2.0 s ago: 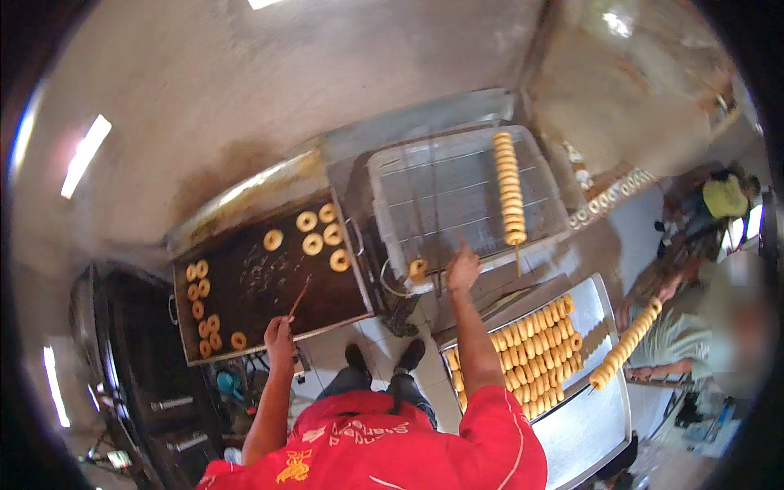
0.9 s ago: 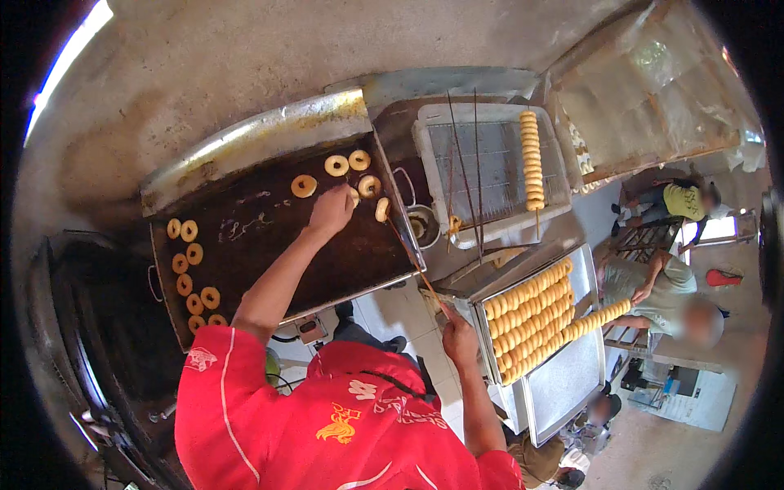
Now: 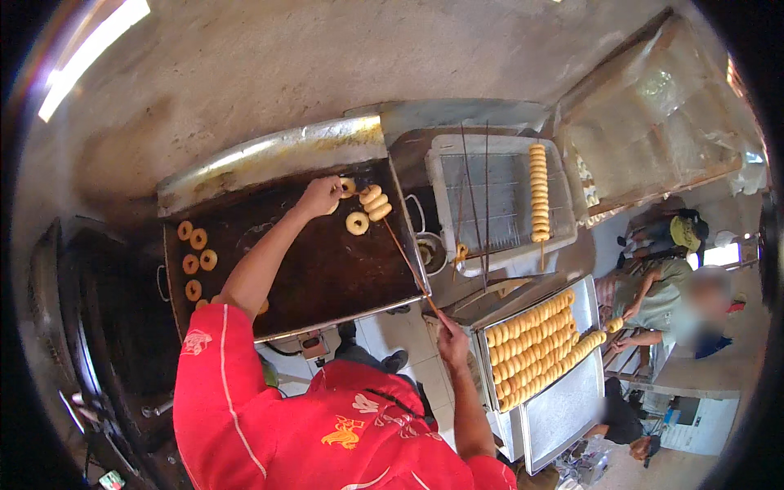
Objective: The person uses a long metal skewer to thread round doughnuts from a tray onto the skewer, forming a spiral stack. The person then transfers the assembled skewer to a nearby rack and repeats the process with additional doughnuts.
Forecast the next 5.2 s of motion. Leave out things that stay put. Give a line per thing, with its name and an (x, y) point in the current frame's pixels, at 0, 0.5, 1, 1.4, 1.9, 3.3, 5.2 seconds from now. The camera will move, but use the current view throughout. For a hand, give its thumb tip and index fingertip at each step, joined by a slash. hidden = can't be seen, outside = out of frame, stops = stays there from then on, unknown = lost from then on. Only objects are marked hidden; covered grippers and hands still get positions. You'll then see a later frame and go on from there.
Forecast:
long doughnut skewer: (405, 257) (407, 284) (393, 253) (380, 255) (355, 270) (296, 297) (270, 314)
short wooden stick: (342, 186) (325, 206) (320, 180) (311, 209) (276, 237) hidden hidden
left hand: (340, 192)/(339, 189) (326, 215)/(324, 214) (313, 184)/(310, 183) (306, 209)/(304, 208) (268, 234)/(266, 232) (209, 327)/(208, 328) (197, 347)/(196, 348)
right hand: (443, 327)/(441, 312) (454, 337)/(448, 321) (434, 304)/(428, 290) (431, 308)/(425, 293) (428, 313)/(421, 302) (364, 279)/(359, 275) (320, 291)/(317, 286)

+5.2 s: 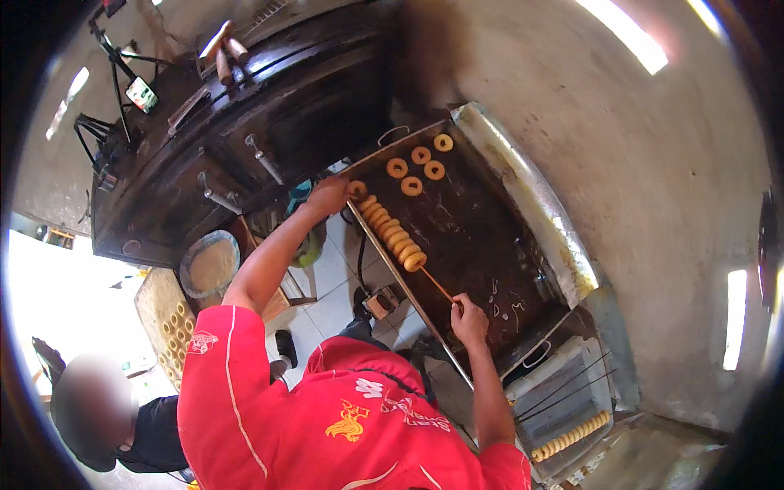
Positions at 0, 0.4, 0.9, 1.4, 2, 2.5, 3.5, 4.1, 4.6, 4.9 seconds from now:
long doughnut skewer: (412, 258) (394, 234) (440, 241) (449, 258) (428, 229) (439, 219) (451, 175) (445, 208) (429, 203) (449, 193)
short wooden stick: hidden hidden (384, 161) hidden hidden (411, 159) (425, 127) (418, 144) (424, 126) (428, 114)
left hand: (347, 187)/(343, 185) (332, 161)/(328, 158) (373, 158)/(371, 157) (396, 172)/(394, 169) (383, 159)/(381, 158) (403, 155)/(400, 153) (417, 124)/(415, 125) (415, 137)/(412, 135) (407, 134)/(406, 130) (421, 111)/(421, 109)
right hand: (454, 302)/(456, 297) (442, 295)/(444, 289) (463, 312)/(466, 310) (467, 314)/(471, 312) (457, 300)/(461, 297) (453, 295)/(457, 293) (461, 254)/(464, 253) (456, 282)/(460, 287) (444, 280)/(449, 284) (446, 284)/(449, 290)

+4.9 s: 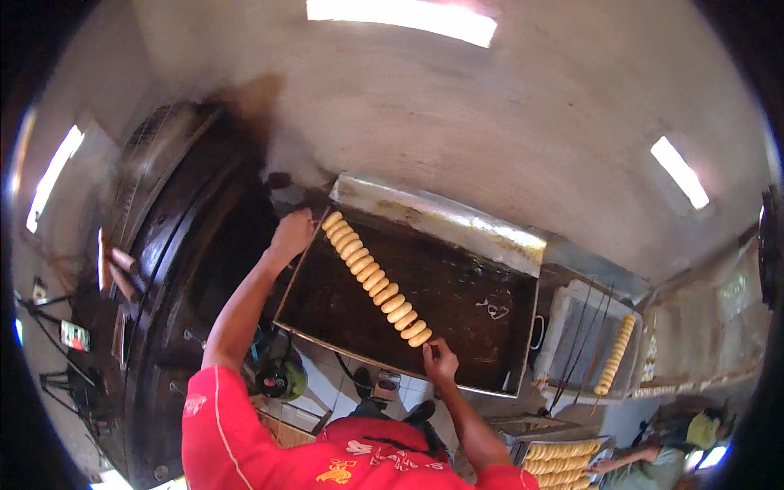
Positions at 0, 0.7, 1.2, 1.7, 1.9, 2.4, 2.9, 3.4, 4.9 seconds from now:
long doughnut skewer: (379, 284) (511, 317) (613, 352) (612, 358) stops
short wooden stick: (316, 222) (466, 282) (446, 374) (392, 418) (341, 442) (280, 438) (293, 438) hidden hidden
left hand: (309, 223)/(307, 221) (444, 298)/(442, 294) (424, 383)/(418, 383) (372, 426)/(372, 423) (352, 448)/(350, 446) (297, 452)/(291, 450) outside outside outside
right hand: (426, 345)/(433, 347) (507, 388)/(507, 390) (589, 395)/(589, 398) (582, 386)/(586, 390) (587, 392)/(593, 394) (477, 450)/(482, 441) (383, 455)/(387, 451) outside (396, 466)/(396, 463)

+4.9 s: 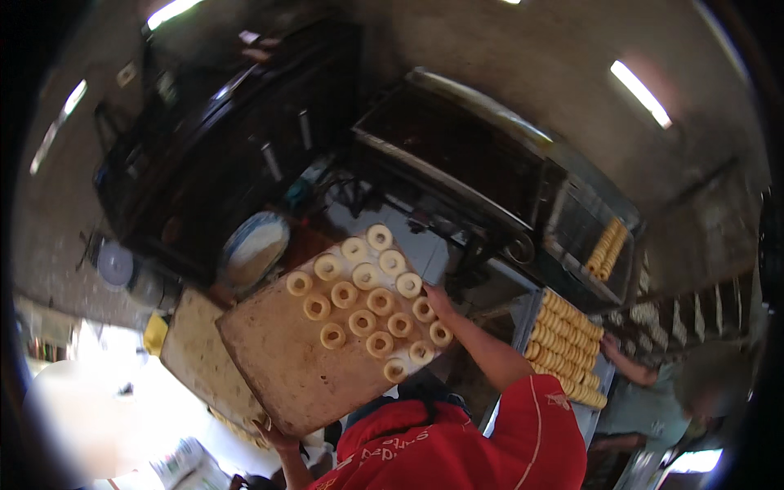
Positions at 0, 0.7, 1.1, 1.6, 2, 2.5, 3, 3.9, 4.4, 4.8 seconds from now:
floured wooden board: (333, 333) (391, 226) (393, 212) (397, 183) (387, 187) (387, 181) (385, 189) (380, 185) stops
left hand: (257, 422)/(274, 403) (321, 281)/(328, 281) (311, 250)/(316, 261) (326, 212)/(325, 230) (315, 222)/(314, 235) (316, 222)/(314, 234) (316, 229)/(313, 238) (318, 225)/(320, 235) (318, 227)/(317, 239) (306, 226)/(306, 239)
right hand: (423, 281)/(419, 289) (472, 186)/(474, 178) (446, 167)/(442, 156) (443, 165)/(439, 152) (448, 160)/(444, 152) (446, 155)/(441, 148) (432, 157)/(425, 149) (436, 176)/(426, 168) (432, 176)/(423, 165) (449, 163)/(445, 161)

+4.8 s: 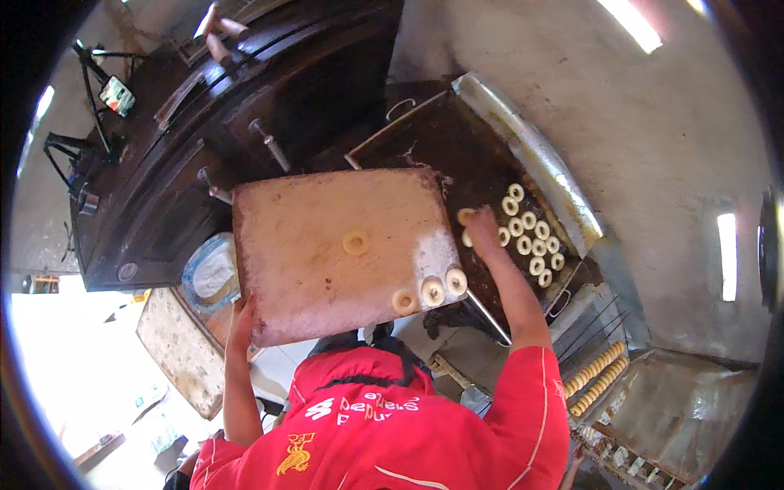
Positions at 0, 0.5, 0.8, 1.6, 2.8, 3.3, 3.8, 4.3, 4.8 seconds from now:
floured wooden board full of dough rings: hidden hidden hidden hidden outside outside outside outside (480, 435)
left hand: (253, 297)/(258, 298) (262, 297)/(266, 297) (244, 298)/(247, 297) (261, 315)/(271, 317) (223, 349)/(225, 343) (313, 336)/(318, 329) (413, 460)/(410, 451) (418, 457)/(414, 449) (348, 382)/(373, 379)
right hand: (460, 223)/(457, 217) (427, 230)/(422, 222) (448, 275)/(435, 267) (413, 305)/(410, 292) (149, 373)/(142, 360) (355, 416)/(366, 406) outside outside (454, 446)/(457, 435)

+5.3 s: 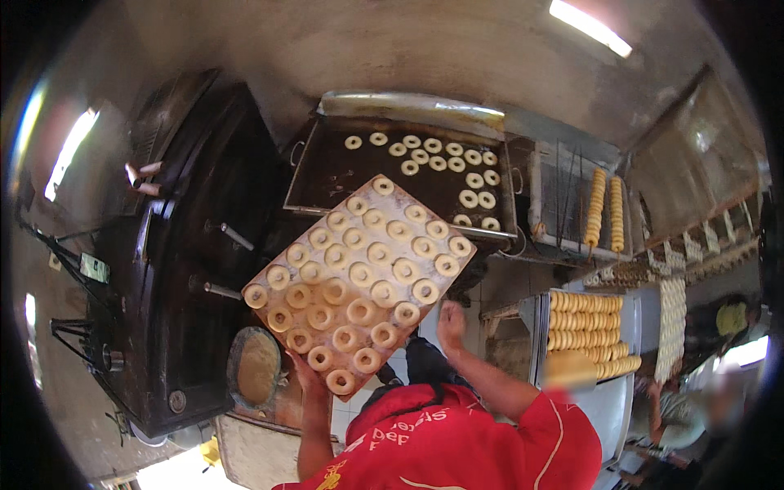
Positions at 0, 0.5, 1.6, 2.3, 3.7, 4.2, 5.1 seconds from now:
floured wooden board full of dough rings: (358, 282) (345, 272) (331, 273) (337, 267) (339, 253) (328, 273) (324, 278)
left hand: (283, 351)/(304, 334) (265, 355)/(285, 343) (272, 357)/(291, 348) (277, 348)/(295, 338) (289, 334)/(310, 325) (270, 357)/(289, 348) (265, 367)/(285, 356)
right hand: (442, 300)/(439, 300) (371, 200)/(366, 194) (334, 239)/(324, 230) (327, 246)/(318, 235) (299, 275)/(281, 260) (369, 189)/(369, 183) (358, 187)/(353, 184)

